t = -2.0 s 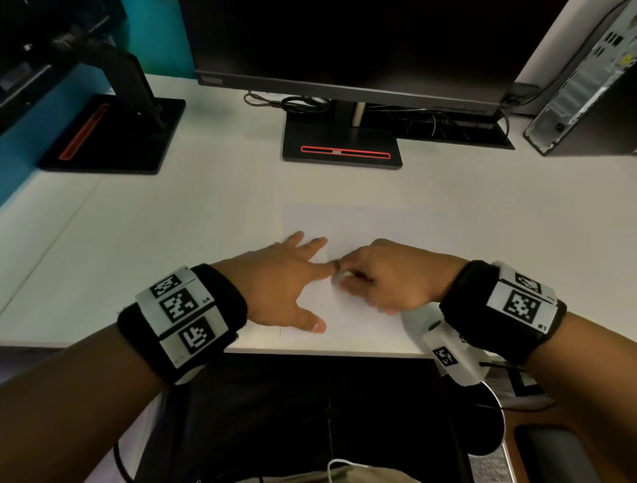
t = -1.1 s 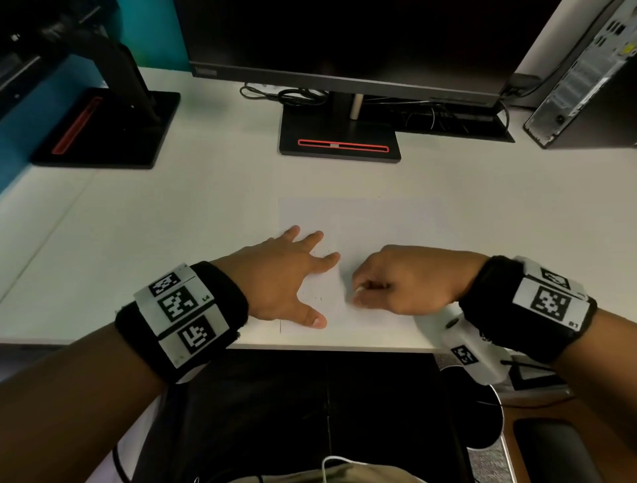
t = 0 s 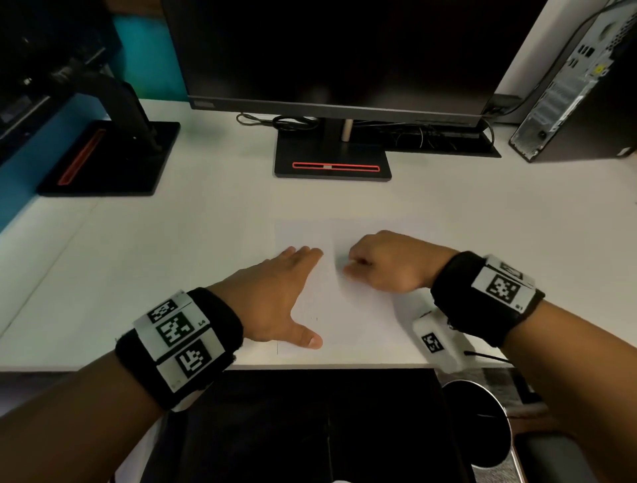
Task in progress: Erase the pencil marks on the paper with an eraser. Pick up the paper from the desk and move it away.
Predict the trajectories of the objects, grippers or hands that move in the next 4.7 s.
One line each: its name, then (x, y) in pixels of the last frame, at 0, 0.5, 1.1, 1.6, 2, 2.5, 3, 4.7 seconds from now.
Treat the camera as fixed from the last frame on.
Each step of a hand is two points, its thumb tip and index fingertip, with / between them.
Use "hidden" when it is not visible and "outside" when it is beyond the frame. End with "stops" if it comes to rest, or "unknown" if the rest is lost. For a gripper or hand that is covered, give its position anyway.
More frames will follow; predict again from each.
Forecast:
small white eraser: hidden hidden hidden hidden (461, 190) (535, 124) (549, 112) (166, 231)
white sheet of paper: (356, 286) (356, 286) (346, 285) (353, 287) (393, 193) (424, 138) (428, 134) (144, 219)
left hand: (320, 342)/(320, 248) (323, 343)/(316, 239) (319, 259)/(319, 224) (297, 234)/(304, 224) (323, 153)/(327, 149) (333, 111)/(330, 69) (344, 90)/(338, 43) unknown
right hand: (343, 268)/(369, 281) (339, 254)/(368, 267) (414, 242)/(422, 266) (430, 244)/(437, 266) (462, 185)/(455, 205) (533, 124)/(518, 134) (557, 108)/(538, 122) unknown

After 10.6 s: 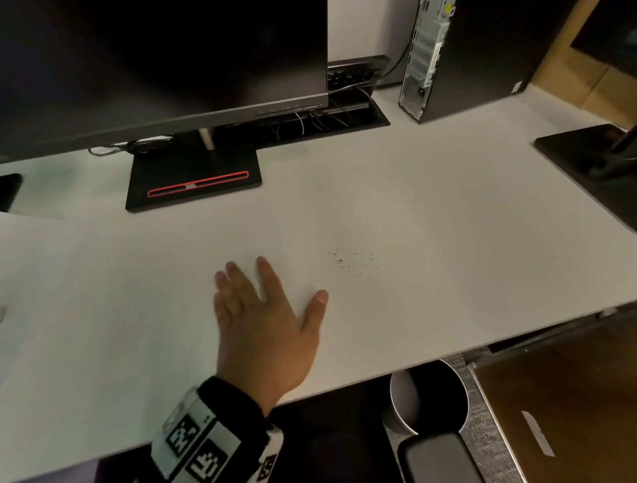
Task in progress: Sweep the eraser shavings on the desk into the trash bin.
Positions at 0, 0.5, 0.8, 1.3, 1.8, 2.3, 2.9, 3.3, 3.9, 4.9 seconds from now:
dark eraser shavings: (348, 261) (348, 261) (348, 261) (348, 261) (348, 261) hidden hidden hidden hidden (438, 311)

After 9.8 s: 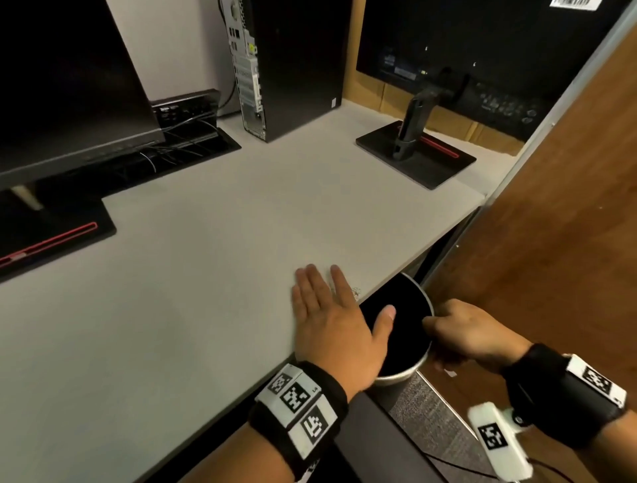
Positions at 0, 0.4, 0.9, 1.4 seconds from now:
round black trash bin with silver rim: (394, 329) (403, 319) (395, 315) hidden
left hand: (392, 309)/(338, 263) (429, 342)/(399, 283) (432, 360)/(412, 306) unknown

